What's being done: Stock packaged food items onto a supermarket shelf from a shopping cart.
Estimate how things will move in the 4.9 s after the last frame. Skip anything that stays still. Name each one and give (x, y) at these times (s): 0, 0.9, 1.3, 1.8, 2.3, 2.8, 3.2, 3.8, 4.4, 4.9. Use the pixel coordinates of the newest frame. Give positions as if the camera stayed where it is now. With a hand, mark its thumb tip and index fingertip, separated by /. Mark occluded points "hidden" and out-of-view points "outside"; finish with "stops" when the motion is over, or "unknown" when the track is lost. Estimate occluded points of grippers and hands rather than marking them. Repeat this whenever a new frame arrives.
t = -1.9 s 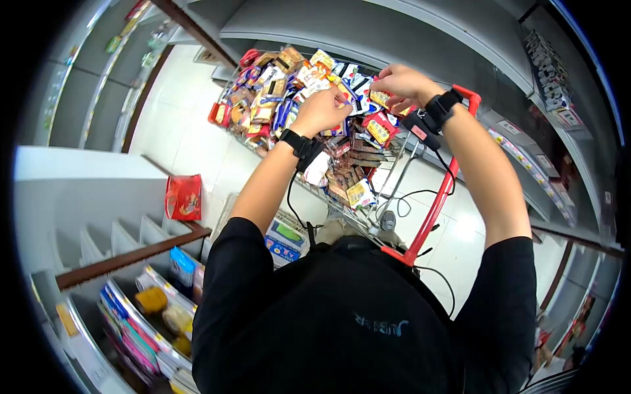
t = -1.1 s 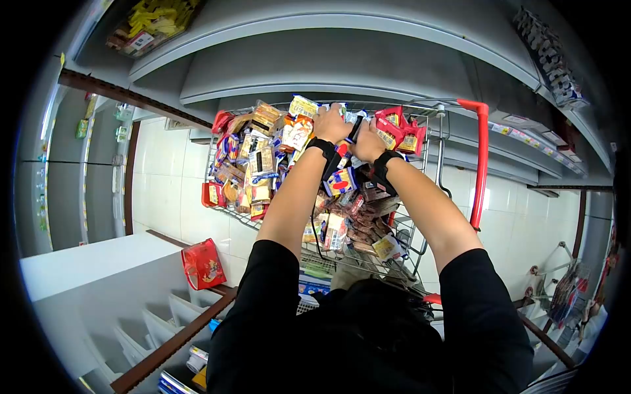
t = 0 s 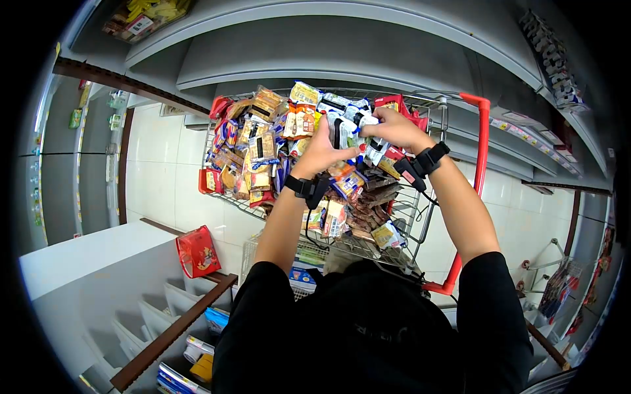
stack of white and blue cracker packets with vegetable print: (353, 134) (321, 151) (308, 176) (301, 192) (303, 202) (327, 194) (327, 211) (326, 210) (342, 203) (380, 222)
left hand: (356, 148)/(340, 111) (305, 144)/(314, 131) (296, 163)/(305, 153) (288, 185)/(293, 170) (294, 197)/(296, 183) (305, 193)/(316, 175) (311, 215)/(322, 186) (310, 209)/(322, 187) (349, 230)/(350, 198) (385, 246)/(365, 179)
right hand: (362, 131)/(368, 122) (349, 143)/(346, 128) (366, 152)/(367, 133) (367, 142)/(367, 127) (369, 138)/(365, 127) (344, 172)/(351, 148) (358, 175)/(354, 171) (362, 191)/(364, 164) (374, 204)/(370, 176) (406, 222)/(403, 184)

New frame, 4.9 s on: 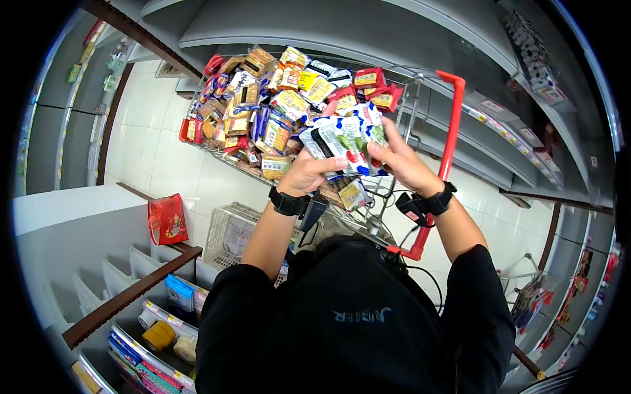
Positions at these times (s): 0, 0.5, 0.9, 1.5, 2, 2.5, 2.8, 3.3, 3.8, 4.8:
stack of white and blue cracker packets with vegetable print: (343, 142) (522, 283) (573, 286) (611, 151) (592, 95) (578, 86) (559, 76) (574, 87) (567, 81) (581, 94)
left hand: (346, 160)/(334, 104) (502, 283)/(507, 229) (557, 280)/(571, 243) (594, 134)/(594, 106) (571, 89)/(573, 71) (570, 94)/(570, 81) (570, 97)/(569, 85) (570, 99)/(568, 89) (569, 100)/(568, 90) (574, 105)/(573, 93)
right hand: (369, 142)/(370, 119) (503, 293)/(529, 227) (548, 279)/(574, 239) (596, 140)/(593, 117) (577, 86)/(576, 79) (570, 89)/(556, 55) (553, 80)/(546, 45) (565, 89)/(548, 56) (556, 83)/(550, 71) (571, 83)/(568, 70)

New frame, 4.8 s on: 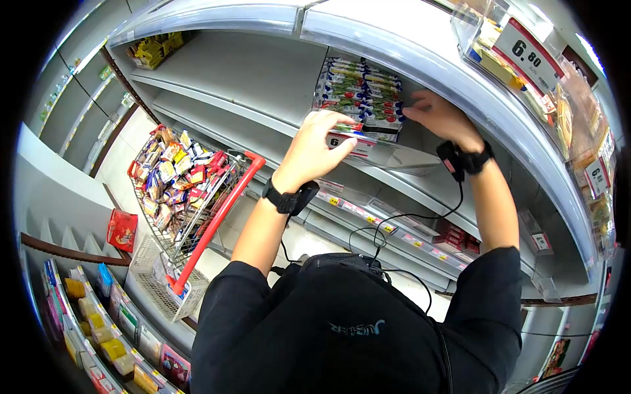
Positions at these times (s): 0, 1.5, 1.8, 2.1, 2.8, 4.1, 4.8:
stack of yellow, white and blue cracker packets: hidden hidden hidden (101, 223) (163, 170) (184, 168) (129, 176)
left hand: (354, 139)/(352, 120) (127, 316)/(123, 310) (116, 310)/(113, 306) (102, 289)/(100, 283) (105, 229)/(106, 224) (121, 188)/(124, 184) (134, 180)/(139, 174)
right hand: (403, 112)/(414, 97) (105, 288)/(104, 279) (98, 277)/(98, 267) (97, 244)/(99, 235) (164, 170)/(177, 165) (184, 163)/(190, 165) (154, 162)/(160, 164)

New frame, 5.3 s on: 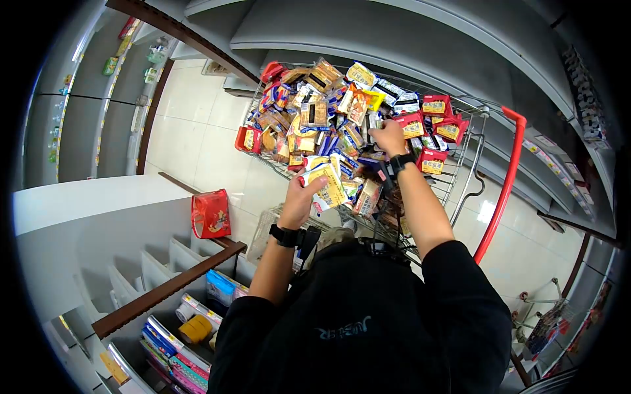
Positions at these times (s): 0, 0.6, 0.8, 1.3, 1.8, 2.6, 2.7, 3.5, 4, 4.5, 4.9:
stack of yellow, white and blue cracker packets: (324, 184) (328, 175) (320, 185) (329, 174) (327, 167) (326, 177) (331, 179) (312, 185) (321, 191) (391, 232) (503, 313)
left hand: (324, 175)/(323, 163) (324, 169)/(315, 151) (316, 180)/(305, 159) (312, 168)/(324, 154) (311, 163)/(321, 148) (310, 178)/(322, 162) (315, 177)/(329, 161) (295, 186)/(309, 167) (300, 188)/(319, 168) (370, 232)/(395, 210) (493, 317)/(505, 300)
right hand: (370, 128)/(379, 128) (386, 96)/(397, 97) (388, 91)/(393, 99) (396, 108)/(401, 105) (367, 128)/(368, 122) (393, 127)/(390, 111) (389, 130)/(378, 128) (394, 127)/(399, 119) (417, 145)/(437, 133) (437, 228)/(435, 201) (510, 317)/(526, 292)

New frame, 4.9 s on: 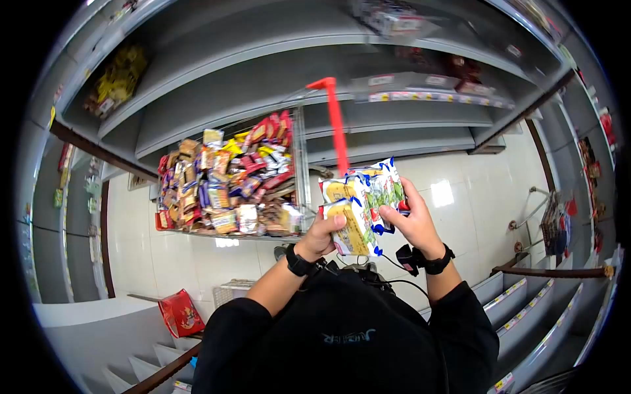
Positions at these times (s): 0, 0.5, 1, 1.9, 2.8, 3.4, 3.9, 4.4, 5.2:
stack of yellow, white and blue cracker packets: (357, 207) (492, 173) (460, 78) (417, 21) (405, 23) (412, 21) (419, 17) outside (426, 8)
left hand: (341, 216)/(363, 199) (496, 160)/(490, 157) (456, 68)/(456, 66) (415, 13)/(397, 11) (400, 20)/(391, 15) (409, 16)/(398, 14) (421, 14)/(402, 7) (437, 10)/outside (429, 16)/(418, 6)
right hand: (381, 207)/(387, 176) (504, 181)/(508, 155) (474, 76)/(471, 61) (430, 5)/outside (413, 12)/(408, 15) outside/(406, 3) (429, 5)/outside (436, 3)/outside (432, 14)/outside

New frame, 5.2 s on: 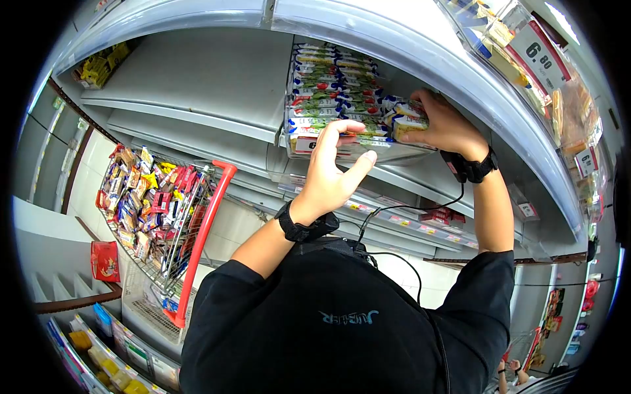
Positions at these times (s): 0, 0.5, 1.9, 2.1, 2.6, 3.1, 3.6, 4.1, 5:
stack of yellow, white and blue cracker packets: (405, 119) (405, 127) (407, 120) (402, 123) (401, 129) (400, 138) (393, 161) (415, 181) hidden
left hand: (368, 154)/(361, 124) (366, 151)/(361, 124) (360, 148)/(354, 128) (357, 150)/(354, 133) (353, 148)/(352, 136) (354, 148)/(349, 139) (347, 145)/(343, 139) (290, 202)/(283, 194) (121, 363)/(119, 361)
right hand: (406, 135)/(414, 98) (402, 132)/(390, 105) (426, 96)/(423, 74) (409, 104)/(404, 95) (407, 131)/(390, 116) (408, 147)/(390, 125) (400, 178)/(391, 143) (406, 192)/(409, 147) (110, 359)/(104, 353)

